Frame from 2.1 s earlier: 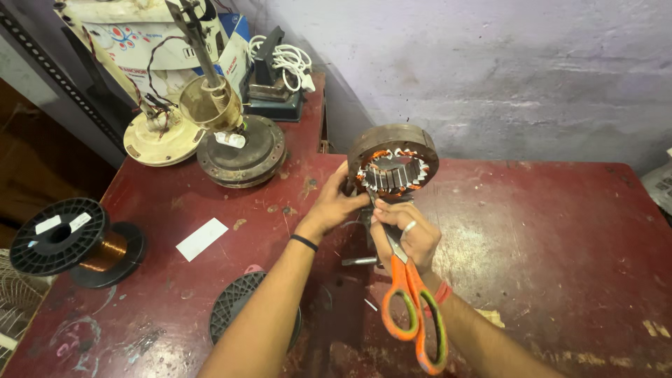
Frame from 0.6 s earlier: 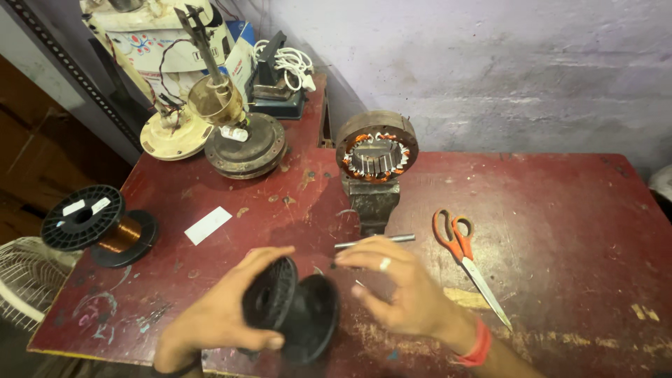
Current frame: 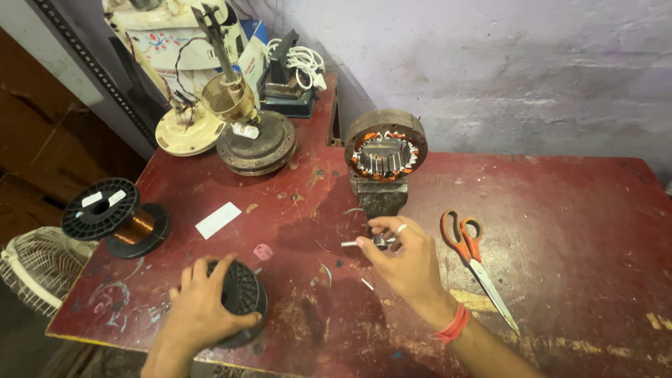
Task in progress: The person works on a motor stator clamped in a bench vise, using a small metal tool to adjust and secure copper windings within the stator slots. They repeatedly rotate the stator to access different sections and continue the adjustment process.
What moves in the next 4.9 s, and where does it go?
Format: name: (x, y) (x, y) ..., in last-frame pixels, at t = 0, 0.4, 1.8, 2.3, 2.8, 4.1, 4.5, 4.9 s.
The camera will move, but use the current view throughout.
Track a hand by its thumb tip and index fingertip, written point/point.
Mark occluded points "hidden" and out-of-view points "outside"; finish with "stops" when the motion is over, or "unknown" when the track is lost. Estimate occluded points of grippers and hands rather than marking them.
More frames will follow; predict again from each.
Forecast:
left hand: (256, 319)/(231, 251) (315, 240)/(288, 203) (363, 190)/(328, 126) (378, 175)/(371, 142) (375, 178)/(370, 143) (376, 182)/(373, 147) (361, 233)/(342, 210) (355, 256)/(351, 242)
right hand: (361, 243)/(370, 226) (373, 199)/(371, 189) (407, 177)/(450, 130) (386, 174)/(397, 139) (382, 176)/(388, 148) (382, 178)/(384, 151) (391, 199)/(390, 182) (367, 201)/(366, 190)

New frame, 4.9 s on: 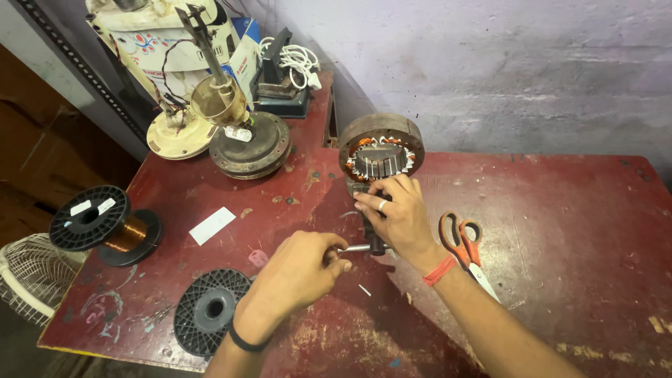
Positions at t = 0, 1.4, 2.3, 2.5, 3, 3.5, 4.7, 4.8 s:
left hand: (346, 265)/(343, 250) (363, 162)/(361, 177) (371, 181)/(357, 181) (369, 183)/(352, 191) (373, 185)/(357, 178) (358, 191)/(368, 178) (365, 191)/(361, 186) (368, 188)/(364, 182)
right hand: (359, 207)/(358, 196) (450, 139)/(430, 133) (414, 90)/(384, 144) (398, 109)/(385, 137) (385, 147)/(382, 145) (378, 158)/(363, 144) (379, 154)/(367, 143) (379, 154)/(368, 144)

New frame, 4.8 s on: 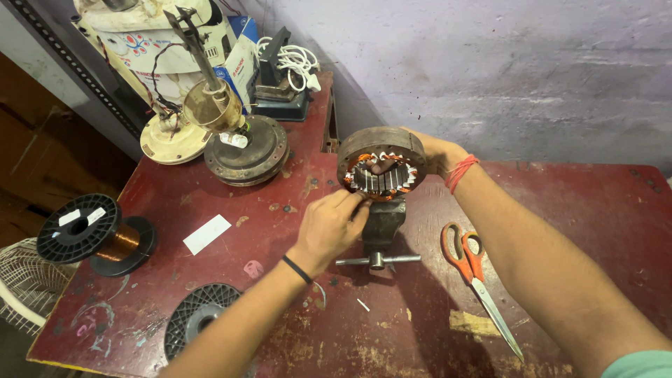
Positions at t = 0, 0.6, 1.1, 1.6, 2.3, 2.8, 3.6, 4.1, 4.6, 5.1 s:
left hand: (368, 204)/(363, 198) (372, 203)/(367, 200) (374, 204)/(367, 197) (380, 223)/(366, 206) (375, 194)/(339, 136) (370, 197)/(358, 148) (363, 200)/(358, 150) (364, 198)/(354, 145) (354, 210)/(346, 202) (328, 265)/(331, 261)
right hand: (380, 165)/(368, 154) (382, 156)/(369, 149) (386, 151)/(372, 138) (381, 142)/(366, 142) (384, 147)/(363, 148) (438, 165)/(397, 130) (376, 199)/(383, 162) (376, 195)/(382, 161) (376, 198)/(379, 168) (374, 201)/(378, 171)

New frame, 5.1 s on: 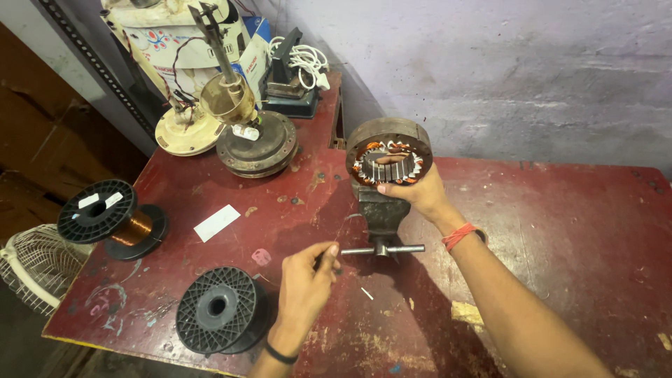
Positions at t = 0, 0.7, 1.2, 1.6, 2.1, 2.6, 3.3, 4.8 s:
left hand: (334, 249)/(337, 245) (312, 263)/(285, 202) (376, 183)/(369, 149) (371, 187)/(367, 144) (371, 188)/(364, 145) (367, 190)/(365, 146) (364, 187)/(368, 152) (368, 190)/(367, 158)
right hand: (380, 189)/(384, 161) (381, 190)/(385, 160) (382, 187)/(385, 159) (382, 189)/(384, 160) (411, 185)/(429, 144) (349, 211)/(363, 210) (358, 203)/(361, 204) (364, 261)/(369, 261)

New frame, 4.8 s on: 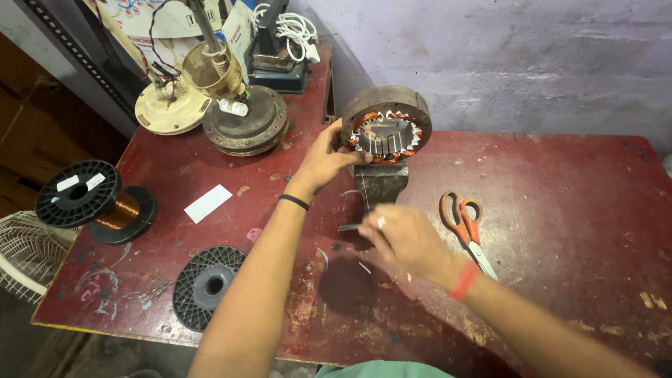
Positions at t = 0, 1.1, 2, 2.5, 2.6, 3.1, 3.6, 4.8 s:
left hand: (368, 160)/(366, 128) (369, 242)/(356, 220) (372, 140)/(363, 137) (374, 139)/(367, 138) (375, 139)/(368, 141) (376, 147)/(369, 145) (379, 167)/(378, 154) (383, 170)/(384, 154)
right hand: (366, 231)/(371, 231) (376, 191)/(374, 170) (382, 164)/(385, 162) (467, 73)/(430, 101) (454, 71)/(408, 105) (429, 60)/(400, 120) (394, 107)/(392, 113) (396, 133)/(382, 119)

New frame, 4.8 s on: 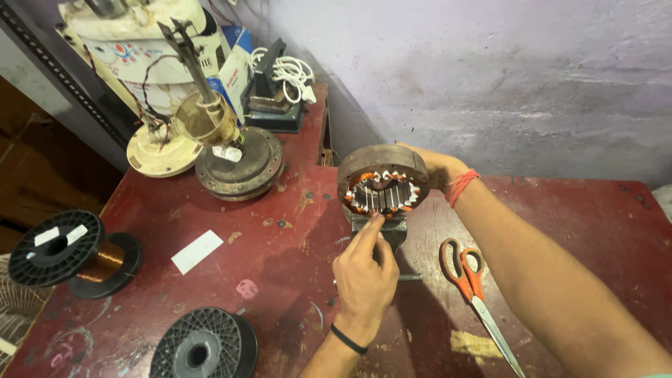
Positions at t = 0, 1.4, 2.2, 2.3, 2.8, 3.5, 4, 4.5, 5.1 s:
left hand: (379, 235)/(380, 217) (366, 231)/(363, 218) (361, 253)/(347, 235) (361, 242)/(327, 218) (373, 210)/(362, 169) (363, 216)/(360, 176) (361, 217)/(357, 177) (364, 220)/(363, 185) (365, 217)/(362, 182)
right hand: (391, 185)/(377, 170) (392, 164)/(384, 157) (379, 175)/(365, 165) (384, 173)/(368, 161) (460, 179)/(421, 151) (374, 215)/(379, 185) (372, 214)/(378, 184) (350, 265)/(352, 258) outside

